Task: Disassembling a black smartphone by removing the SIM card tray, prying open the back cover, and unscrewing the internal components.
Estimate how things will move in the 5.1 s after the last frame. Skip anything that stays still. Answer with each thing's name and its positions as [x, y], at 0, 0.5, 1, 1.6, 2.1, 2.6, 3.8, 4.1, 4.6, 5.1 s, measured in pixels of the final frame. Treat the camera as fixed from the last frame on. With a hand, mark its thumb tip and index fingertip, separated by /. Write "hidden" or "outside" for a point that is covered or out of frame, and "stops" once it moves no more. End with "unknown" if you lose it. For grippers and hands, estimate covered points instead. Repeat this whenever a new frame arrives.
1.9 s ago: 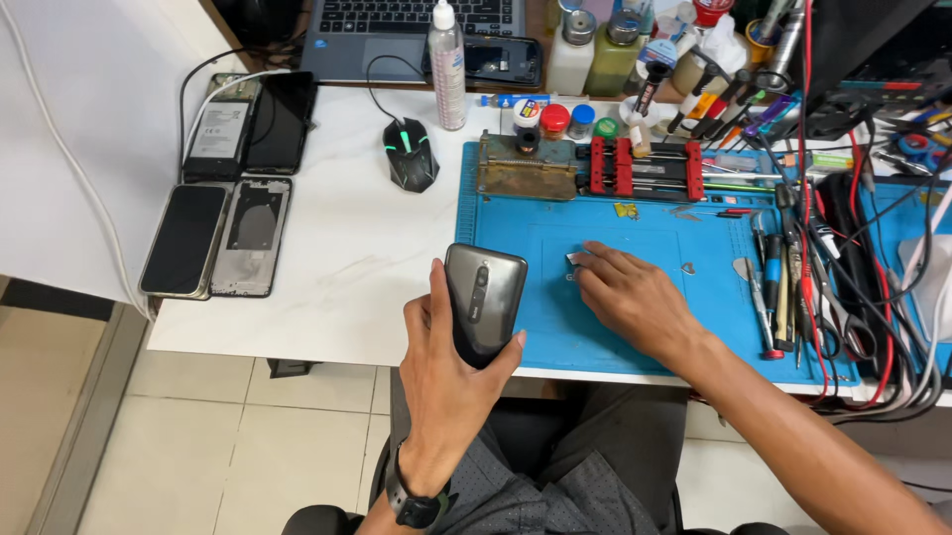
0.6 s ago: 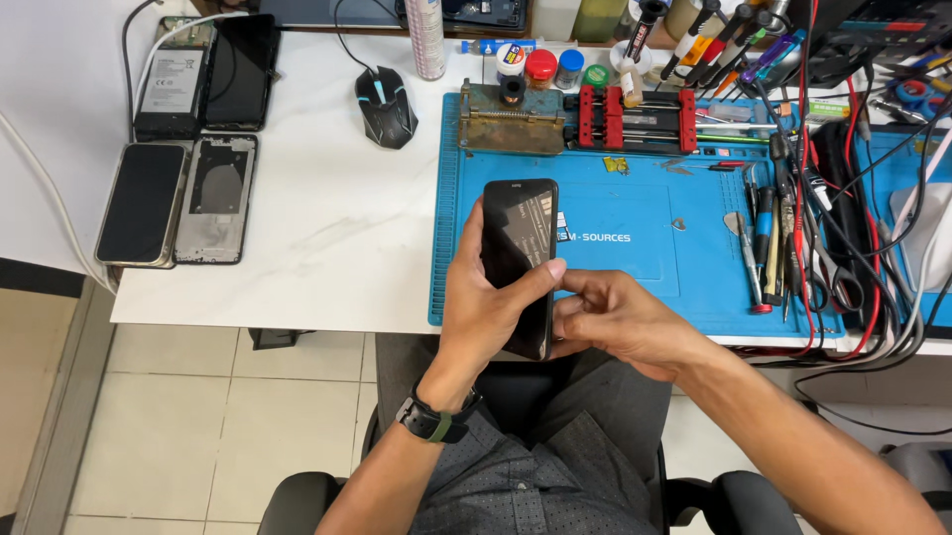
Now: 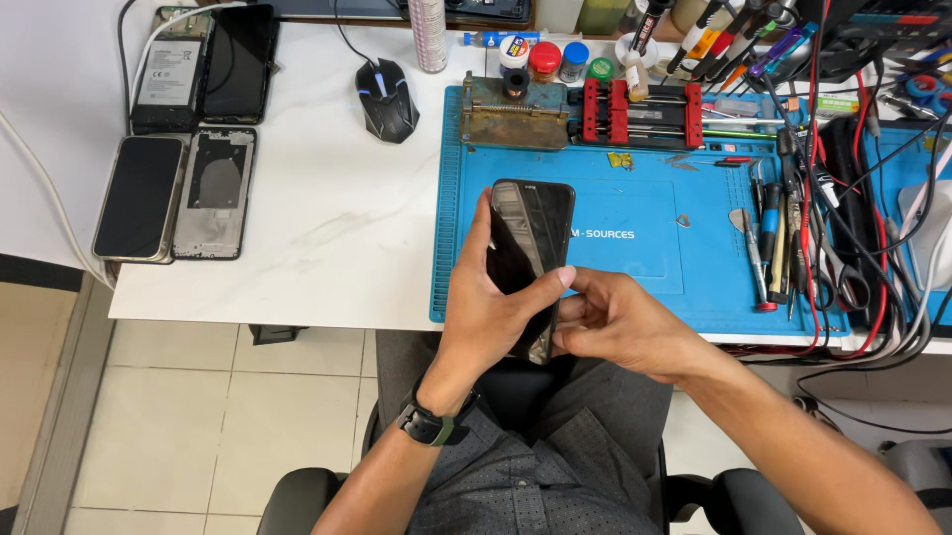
black smartphone: [528, 263] [536, 285] [531, 307] [557, 370] [535, 262] [579, 277] [538, 288] [542, 288] [557, 289] [594, 309]
cream and black utility knife: [778, 250] [778, 250] [778, 250] [786, 234] [791, 225] [798, 244] [800, 221] [757, 298] [767, 328] [782, 368]
silver screwdriver with red cap: [756, 265] [756, 265] [756, 265] [756, 265] [756, 265] [756, 265] [757, 224] [742, 246] [666, 157] [666, 157]
left hand: [571, 275]/[485, 187] [572, 309]/[482, 206] [549, 296]/[485, 222] [575, 344]/[539, 277] [550, 305]/[543, 203] [566, 291]/[607, 260] [560, 295]/[589, 307] [579, 297]/[594, 314] [596, 307]/[605, 329] [604, 337]/[602, 357]
right hand: [556, 341]/[535, 306] [562, 361]/[546, 341] [569, 362]/[532, 318] [682, 213]/[673, 195] [769, 271]/[789, 266] [802, 281]/[828, 246] [779, 263]/[784, 238] [753, 305]/[706, 297] [682, 354]/[669, 333] [657, 359]/[644, 346]

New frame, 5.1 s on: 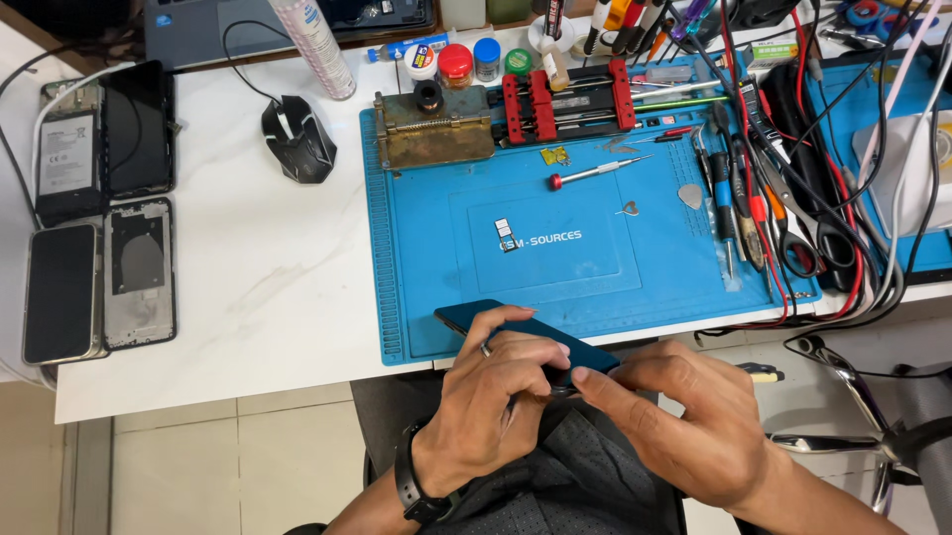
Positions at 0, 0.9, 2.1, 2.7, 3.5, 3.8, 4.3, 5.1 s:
black smartphone: [527, 339] [508, 336] [506, 339] [498, 330] [502, 336] [500, 336] [499, 334] [475, 323]
cream and black utility knife: [729, 374] [706, 357] [707, 388] [709, 361] [687, 369] [685, 366] [712, 350] [696, 318]
left hand: [541, 368]/[541, 392] [536, 375]/[520, 388] [524, 366]/[515, 387] [506, 362]/[505, 389] [507, 367]/[499, 385] [510, 369]/[499, 386] [519, 369]/[509, 394] [483, 356]/[485, 367]
right hand: [601, 382]/[583, 372] [568, 396]/[553, 382] [570, 395]/[547, 372] [558, 394]/[541, 388] [565, 385]/[540, 364] [555, 384]/[539, 372] [557, 394]/[559, 398] [517, 373]/[491, 362]

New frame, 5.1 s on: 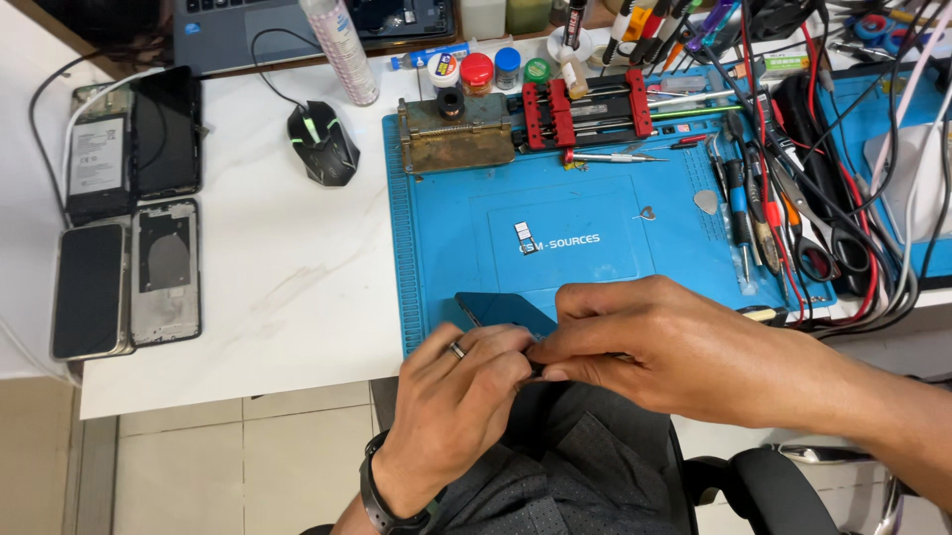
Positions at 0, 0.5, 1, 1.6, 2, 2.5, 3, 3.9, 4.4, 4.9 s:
black smartphone: [509, 324] [510, 331] [499, 332] [498, 330] [501, 323] [500, 325] [501, 327] [507, 322] [477, 313] [482, 319]
cream and black utility knife: [729, 321] [733, 372] [716, 371] [717, 335] [727, 350] [744, 346] [761, 361] [839, 322] [722, 326] [621, 330]
left hand: [516, 356]/[517, 367] [480, 358]/[491, 373] [478, 357]/[489, 370] [472, 366]/[489, 385] [483, 354]/[486, 367] [489, 347]/[498, 359] [475, 352]/[506, 365] [478, 340]/[513, 349] [434, 335]/[445, 348] [462, 343]/[468, 365]
right hand: [551, 372]/[524, 362] [567, 382]/[544, 363] [538, 373]/[513, 354] [532, 384]/[507, 369] [542, 378]/[513, 357] [553, 371]/[526, 360] [557, 386]/[548, 381] [623, 319]/[586, 314] [527, 334]/[507, 323] [525, 370]/[501, 359]

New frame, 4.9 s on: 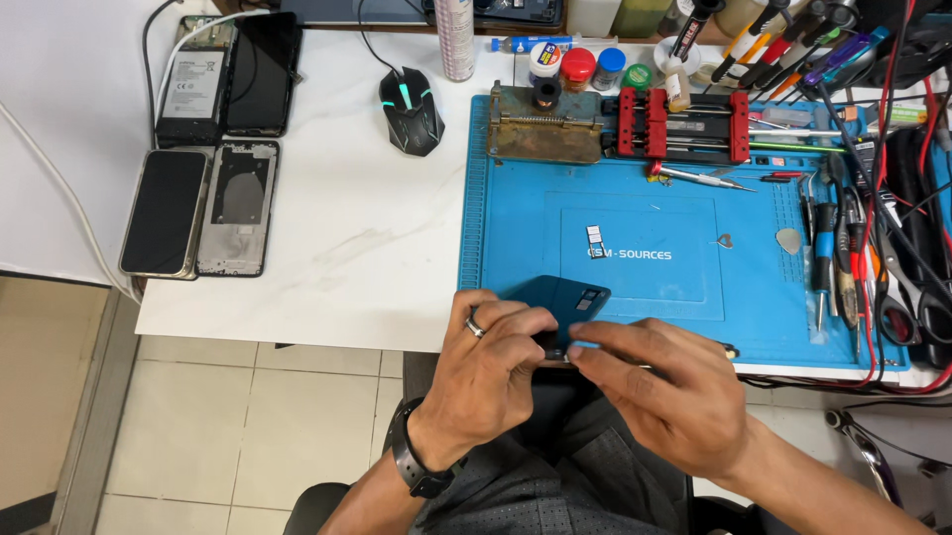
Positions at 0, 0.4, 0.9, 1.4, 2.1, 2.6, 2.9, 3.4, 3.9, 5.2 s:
black smartphone: [559, 314] [580, 324] [598, 325] [607, 324] [605, 315] [608, 326] [608, 325] [615, 327] [624, 329] [529, 330]
cream and black utility knife: [714, 351] [822, 406] [876, 448] [908, 479] [890, 358] [848, 394] [819, 384] [892, 440] [896, 338] [727, 291]
left hand: [529, 333]/[535, 356] [586, 364]/[594, 379] [607, 364]/[618, 376] [614, 359]/[631, 372] [595, 343]/[624, 361] [578, 339]/[595, 360] [560, 342]/[591, 358] [590, 345]/[621, 359] [592, 355]/[640, 372] [517, 331]/[517, 342]
right hand: [599, 373]/[576, 357] [642, 393]/[629, 370] [677, 409]/[655, 375] [692, 420]/[673, 364] [661, 371]/[650, 383] [673, 384]/[659, 355] [649, 375]/[638, 352] [688, 403]/[666, 361] [680, 385]/[653, 384] [570, 354]/[543, 334]

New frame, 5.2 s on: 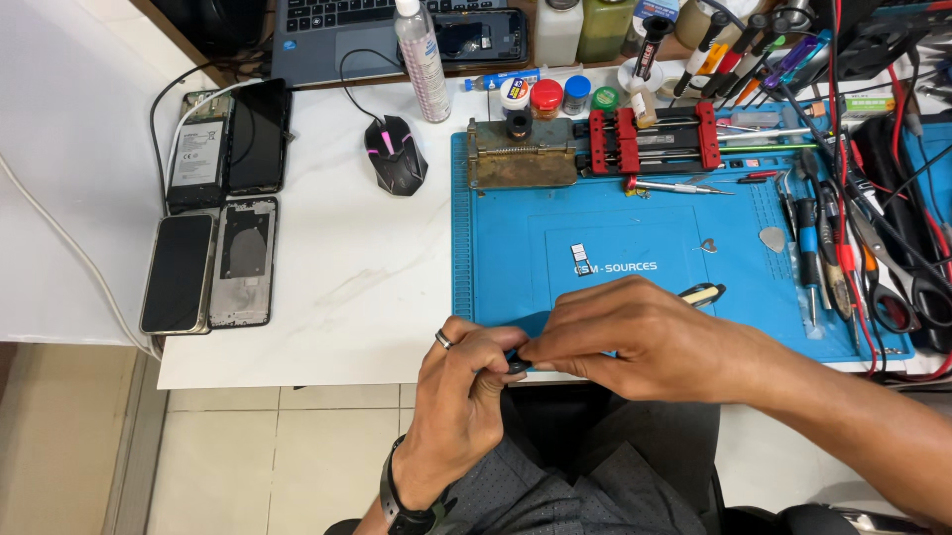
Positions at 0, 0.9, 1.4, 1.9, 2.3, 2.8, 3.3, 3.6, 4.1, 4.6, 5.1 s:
black smartphone: [510, 354] [482, 344] [485, 346] [539, 334] [524, 334] [528, 325] [552, 326] [555, 328] [561, 325] [570, 331] [596, 325]
cream and black utility knife: [687, 300] [651, 306] [631, 271] [716, 284] [670, 265] [692, 274] [713, 272] [738, 286] [759, 301] [772, 307] [829, 244]
left hand: [501, 356]/[501, 366] [458, 344]/[464, 362] [465, 337]/[467, 362] [523, 339]/[528, 339] [526, 331]/[515, 333] [525, 320]/[520, 327] [531, 320]/[526, 329] [537, 322]/[530, 331] [538, 322]/[532, 333] [559, 337]/[551, 324] [539, 341]/[589, 296]
right hand: [548, 374]/[521, 357] [520, 355]/[496, 346] [513, 349]/[487, 350] [565, 339]/[540, 334] [530, 325]/[528, 343] [548, 323]/[529, 336] [566, 319]/[555, 330] [586, 325]/[565, 335] [601, 329]/[583, 340] [619, 339]/[608, 342] [791, 232]/[778, 220]

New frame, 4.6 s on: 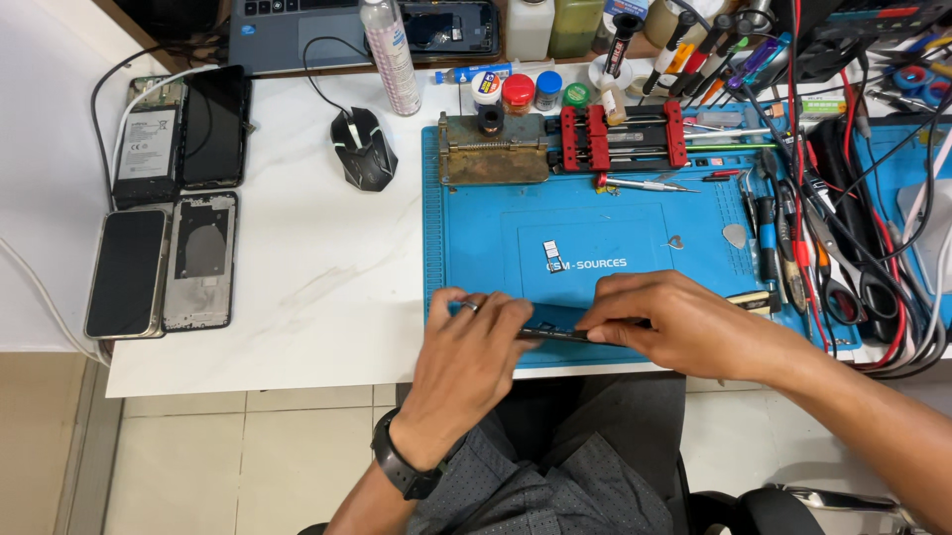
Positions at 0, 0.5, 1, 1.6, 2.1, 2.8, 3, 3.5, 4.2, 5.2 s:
black smartphone: [543, 328] [568, 322] [522, 286] [518, 282] [520, 287] [531, 300] [530, 304] [517, 297] [513, 301] [573, 322]
cream and black utility knife: [736, 303] [787, 241] [755, 271] stops
left hand: [532, 334]/[524, 322] [512, 339]/[562, 293] [563, 281]/[520, 260] [563, 285]/[508, 250] [573, 301]/[496, 242] [592, 366]/[483, 254] [587, 367]/[487, 258] [564, 342]/[492, 266] [558, 350]/[495, 273] [546, 411]/[517, 351]
right hand: [591, 336]/[580, 339] [754, 230]/[742, 218] [607, 397]/[610, 300] [574, 382]/[560, 305] [579, 382]/[570, 313] [590, 379]/[580, 323] [589, 376]/[574, 324] [579, 368]/[565, 314] [579, 374]/[555, 324] [585, 373]/[586, 317]

